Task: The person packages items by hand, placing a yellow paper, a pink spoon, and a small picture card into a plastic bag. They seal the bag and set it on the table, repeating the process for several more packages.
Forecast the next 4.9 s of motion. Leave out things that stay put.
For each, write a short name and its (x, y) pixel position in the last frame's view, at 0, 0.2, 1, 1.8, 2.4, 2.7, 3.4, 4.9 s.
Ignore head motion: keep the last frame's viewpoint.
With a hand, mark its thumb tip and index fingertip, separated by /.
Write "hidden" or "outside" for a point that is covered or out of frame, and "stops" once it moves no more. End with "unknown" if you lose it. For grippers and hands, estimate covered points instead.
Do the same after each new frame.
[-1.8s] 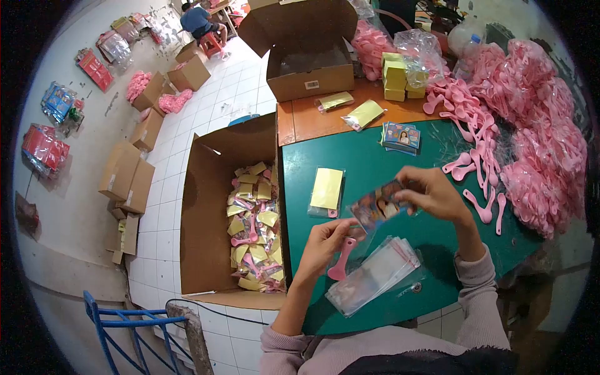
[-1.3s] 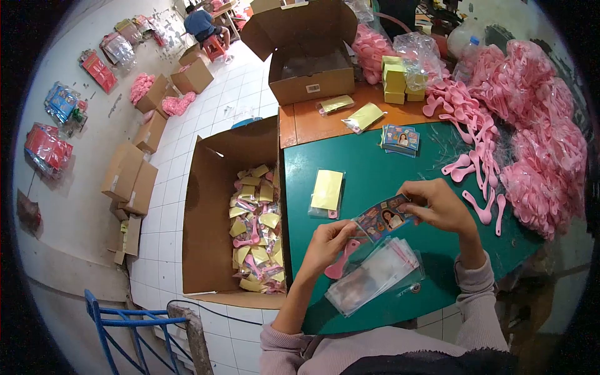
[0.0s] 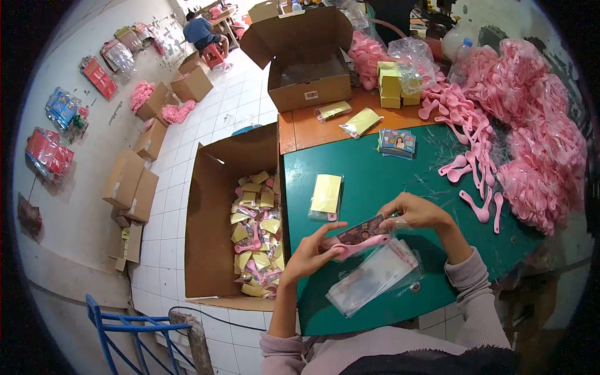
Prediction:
pink plastic spoon: (359, 247) (368, 241) hidden (364, 211) (366, 215) (366, 222) (368, 224) hidden
picture card with yellow back: (361, 232) (365, 230) (356, 212) (356, 189) (352, 198) (352, 203) (354, 203) (335, 133)
small clear plastic bag: (364, 239) (369, 234) (357, 219) (355, 198) (351, 206) (353, 209) (355, 207) (337, 136)
left hand: (343, 250)/(343, 224) (349, 245)/(347, 220) (353, 255)/(340, 232) (343, 222)/(333, 206) (339, 227)/(337, 215) (349, 234)/(346, 230) (352, 233)/(347, 230) (379, 219)/(363, 206)
right hand: (383, 235)/(389, 227) (381, 228)/(383, 221) (364, 266)/(365, 256) (408, 188)/(410, 189) (368, 225)/(370, 217) (376, 226)/(378, 220) (372, 221)/(373, 223) (464, 179)/(463, 172)

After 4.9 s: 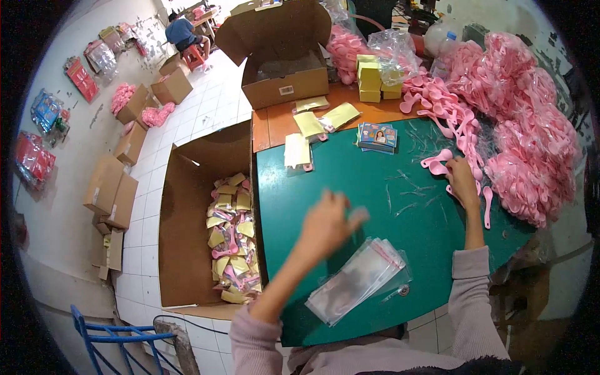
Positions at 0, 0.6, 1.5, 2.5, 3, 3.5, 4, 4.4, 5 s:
pink plastic spoon: (442, 169) (380, 230) (368, 224) (367, 227) (359, 233) (324, 254) (324, 255) (324, 256) (344, 256)
small clear plastic bag: hidden (350, 256) (337, 254) (341, 253) (348, 239) (329, 232) (332, 233) (332, 235) (347, 246)
picture card with yellow back: hidden hidden hidden hidden (378, 138) (380, 133) (387, 134) (357, 199) (355, 228)
left hand: (359, 218)/(341, 204) (348, 242)/(344, 240) (348, 240)/(346, 229) (346, 236)/(345, 228) (344, 236)/(356, 238) (317, 217)/(334, 217) (320, 214)/(338, 218) (321, 215)/(337, 218) (337, 233)/(328, 210)
right hand: (450, 173)/(449, 166) (390, 211)/(390, 208) (388, 198)/(395, 192) (382, 203)/(390, 196) (375, 208)/(379, 202) (389, 129)/(399, 121) (403, 123)/(406, 115) (368, 181)/(367, 177) (362, 232)/(361, 220)

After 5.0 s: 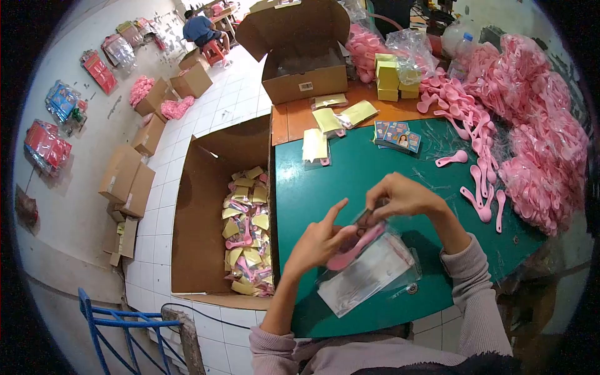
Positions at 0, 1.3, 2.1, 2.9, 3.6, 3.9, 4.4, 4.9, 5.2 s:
pink plastic spoon: (355, 247) (351, 206) (350, 204) (353, 212) (341, 180) hidden hidden hidden hidden
small clear plastic bag: (359, 239) (340, 193) (342, 195) (342, 195) (322, 158) (310, 138) hidden hidden hidden
picture card with yellow back: (367, 221) (335, 185) (337, 182) (338, 188) (320, 153) (307, 132) hidden hidden hidden
left hand: (350, 226)/(343, 203) (333, 228)/(324, 210) (323, 222)/(327, 214) (331, 212)/(325, 210) (316, 169)/(309, 162) (336, 151)/(299, 129) (319, 149)/(295, 121) (206, 204)/(184, 201) (221, 307)/(210, 301)
right hand: (374, 227)/(374, 214) (347, 242)/(346, 234) (357, 213)/(354, 205) (356, 203)/(360, 203) (345, 171)/(341, 153) (327, 107)/(346, 94) (301, 126)/(307, 126) (240, 165)/(236, 170) (433, 113)/(439, 109)

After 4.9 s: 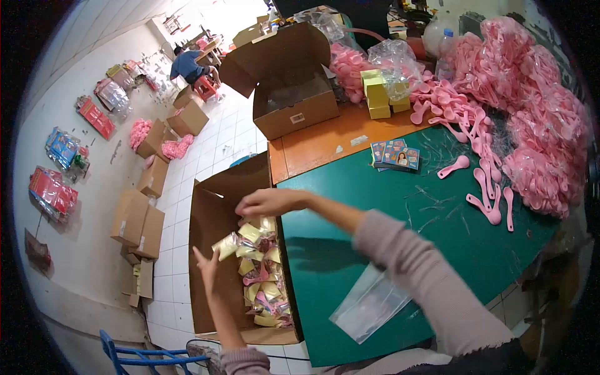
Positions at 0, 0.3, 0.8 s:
large crumpled plastic bag: (396, 65) (396, 65) (407, 73)
left hand: (217, 248)/(196, 246) (245, 344)/(234, 339) (249, 342)/(235, 341)
right hand: (243, 213)/(241, 216) (427, 122)/(433, 117) (422, 108)/(426, 100)

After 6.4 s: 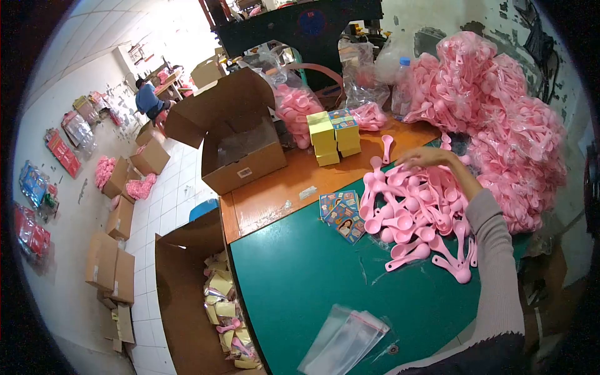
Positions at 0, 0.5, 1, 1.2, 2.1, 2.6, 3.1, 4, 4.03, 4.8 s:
pink plastic spoon: (408, 257) (408, 257) (408, 257) (408, 257) (408, 257) (403, 285) (399, 287) (365, 307) (365, 307) (326, 311)
small clear plastic bag: hidden hidden hidden hidden hidden (329, 336) (333, 343) (326, 347) (326, 347) (315, 317)
pile of loose pink spoons: hidden (415, 205) (419, 218) (430, 230) stops

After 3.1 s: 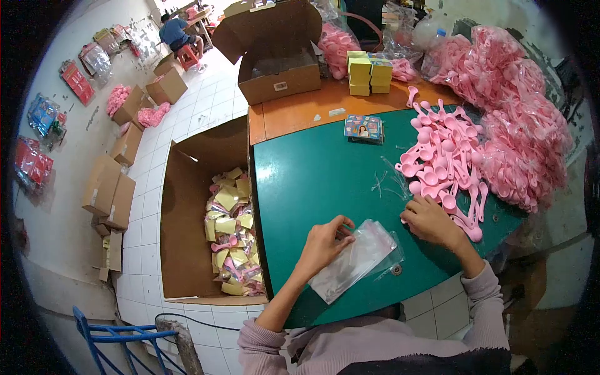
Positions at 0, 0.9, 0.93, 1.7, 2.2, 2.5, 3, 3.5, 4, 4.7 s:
pink plastic spoon: (407, 218) (379, 220) (379, 220) (343, 215) (323, 231) (327, 233) (331, 231) (336, 234) (340, 231) hidden
small clear plastic bag: (345, 251) (341, 249) (340, 249) (340, 207) (328, 208) (335, 211) (345, 212) (350, 216) (351, 219) (335, 181)
picture card with yellow back: (364, 127) (364, 127) (364, 127) (364, 127) (367, 127) (377, 135) (364, 192) (365, 200) (358, 206) (331, 179)
left hand: (351, 239)/(350, 227) (348, 234)/(347, 223) (347, 233)/(347, 222) (334, 197)/(349, 202) (315, 196)/(332, 200) (322, 198)/(337, 203) (335, 198)/(342, 206) (345, 202)/(345, 211) (342, 202)/(343, 201) (316, 212)/(309, 200)
right hand: (409, 224)/(404, 217) (399, 207)/(412, 197) (398, 207)/(410, 197) (369, 186)/(364, 179) (376, 128)/(391, 121) (389, 131)/(395, 128) (373, 181)/(375, 172) (396, 156)/(387, 146) (359, 211)/(356, 198) (351, 191)/(349, 174)

